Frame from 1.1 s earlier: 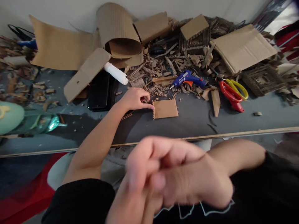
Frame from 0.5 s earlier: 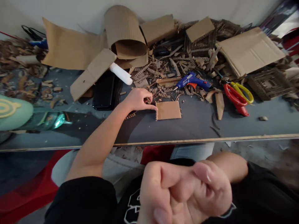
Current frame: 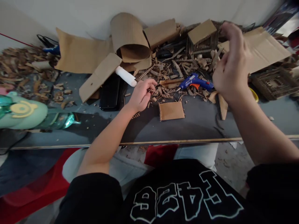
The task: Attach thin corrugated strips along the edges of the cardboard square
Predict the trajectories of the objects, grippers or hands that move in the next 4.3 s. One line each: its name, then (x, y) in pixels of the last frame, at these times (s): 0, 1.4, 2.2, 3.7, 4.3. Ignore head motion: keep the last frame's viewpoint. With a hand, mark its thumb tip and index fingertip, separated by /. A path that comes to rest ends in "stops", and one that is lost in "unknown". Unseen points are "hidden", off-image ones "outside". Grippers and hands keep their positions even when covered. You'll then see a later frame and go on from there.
left hand: (152, 92)/(158, 84) (164, 100)/(161, 102) (165, 102)/(160, 104) (164, 102)/(160, 103) (163, 101)/(157, 103)
right hand: (217, 59)/(208, 39) (179, 98)/(178, 99) (178, 100)/(178, 100) (179, 100)/(176, 99) (180, 99)/(179, 101)

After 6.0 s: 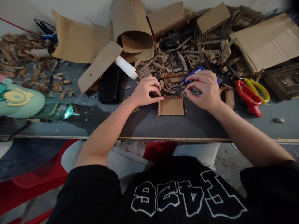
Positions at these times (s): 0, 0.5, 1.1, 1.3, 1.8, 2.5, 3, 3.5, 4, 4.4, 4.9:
small cardboard square with corrugated edging: (171, 106) (171, 107) (170, 107) (171, 106) (173, 106) (174, 109) (176, 113) (176, 113) (176, 113) (176, 113) (180, 109)
thin corrugated cardboard strip: (172, 97) (172, 96) (171, 96) (171, 96) (169, 95) (167, 103) (168, 111) (168, 111) (167, 111) (168, 111) (172, 111)
left hand: (165, 98)/(160, 96) (163, 98)/(153, 100) (162, 97)/(152, 99) (162, 97)/(152, 100) (166, 101)/(154, 104) (169, 102)/(163, 101) (169, 101)/(164, 103) (167, 100)/(171, 104) (169, 100)/(170, 103) (169, 99)/(171, 100) (168, 99)/(168, 99)
right hand: (186, 89)/(186, 91) (185, 90)/(184, 91) (192, 85)/(199, 72) (193, 85)/(204, 73) (198, 82)/(205, 74) (181, 101)/(186, 102) (181, 102)/(181, 103) (180, 102)/(181, 103) (180, 102)/(181, 103) (180, 101)/(180, 102) (183, 98)/(183, 98)

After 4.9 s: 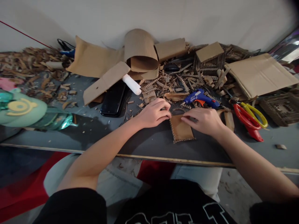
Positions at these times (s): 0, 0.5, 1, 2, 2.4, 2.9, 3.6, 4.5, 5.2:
small cardboard square with corrugated edging: (181, 128) (180, 127) (179, 127) (179, 127) (179, 127) (179, 126) (179, 127) (178, 127) (183, 118)
thin corrugated cardboard strip: (172, 129) (171, 128) (170, 127) (170, 128) (170, 127) (170, 127) (170, 129) (170, 127) (178, 118)
left hand: (169, 117)/(168, 117) (169, 115)/(169, 115) (164, 111)/(164, 112) (164, 109)/(163, 106) (161, 104)/(160, 103) (158, 98)/(154, 95) (169, 118)/(168, 113) (168, 112)/(169, 106) (170, 111)/(170, 108)
right hand: (183, 116)/(183, 117) (182, 118)/(183, 117) (183, 118)/(182, 117) (183, 118)/(183, 118) (183, 118)/(183, 118) (182, 118)/(182, 118) (182, 118)/(181, 117) (179, 138)/(175, 111) (179, 138)/(201, 93)

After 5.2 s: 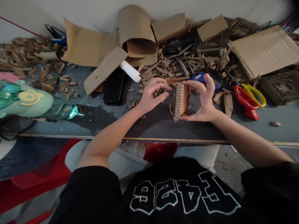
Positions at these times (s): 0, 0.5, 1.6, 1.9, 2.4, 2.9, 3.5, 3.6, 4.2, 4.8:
small cardboard square with corrugated edging: (183, 101) (181, 100) (181, 98) (181, 96) (181, 96) (180, 99) (180, 99) (180, 98) (178, 95) (178, 96)
thin corrugated cardboard strip: (178, 101) (175, 101) (172, 100) (172, 98) (172, 97) (171, 99) (171, 99) (171, 99) (168, 95) (168, 94)
left hand: (170, 93)/(170, 92) (176, 98)/(171, 100) (173, 93)/(172, 89) (174, 93)/(172, 89) (174, 95)/(169, 88) (174, 94)/(170, 92) (174, 94)/(171, 93) (175, 94)/(171, 92) (171, 90)/(167, 88) (170, 90)/(167, 89)
right hand: (180, 120)/(200, 73) (178, 115)/(200, 78) (178, 109)/(184, 80) (179, 109)/(181, 86) (178, 109)/(188, 85) (176, 113)/(192, 85) (176, 111)/(191, 84) (176, 111)/(191, 84) (177, 111)/(196, 73) (183, 96)/(184, 99)

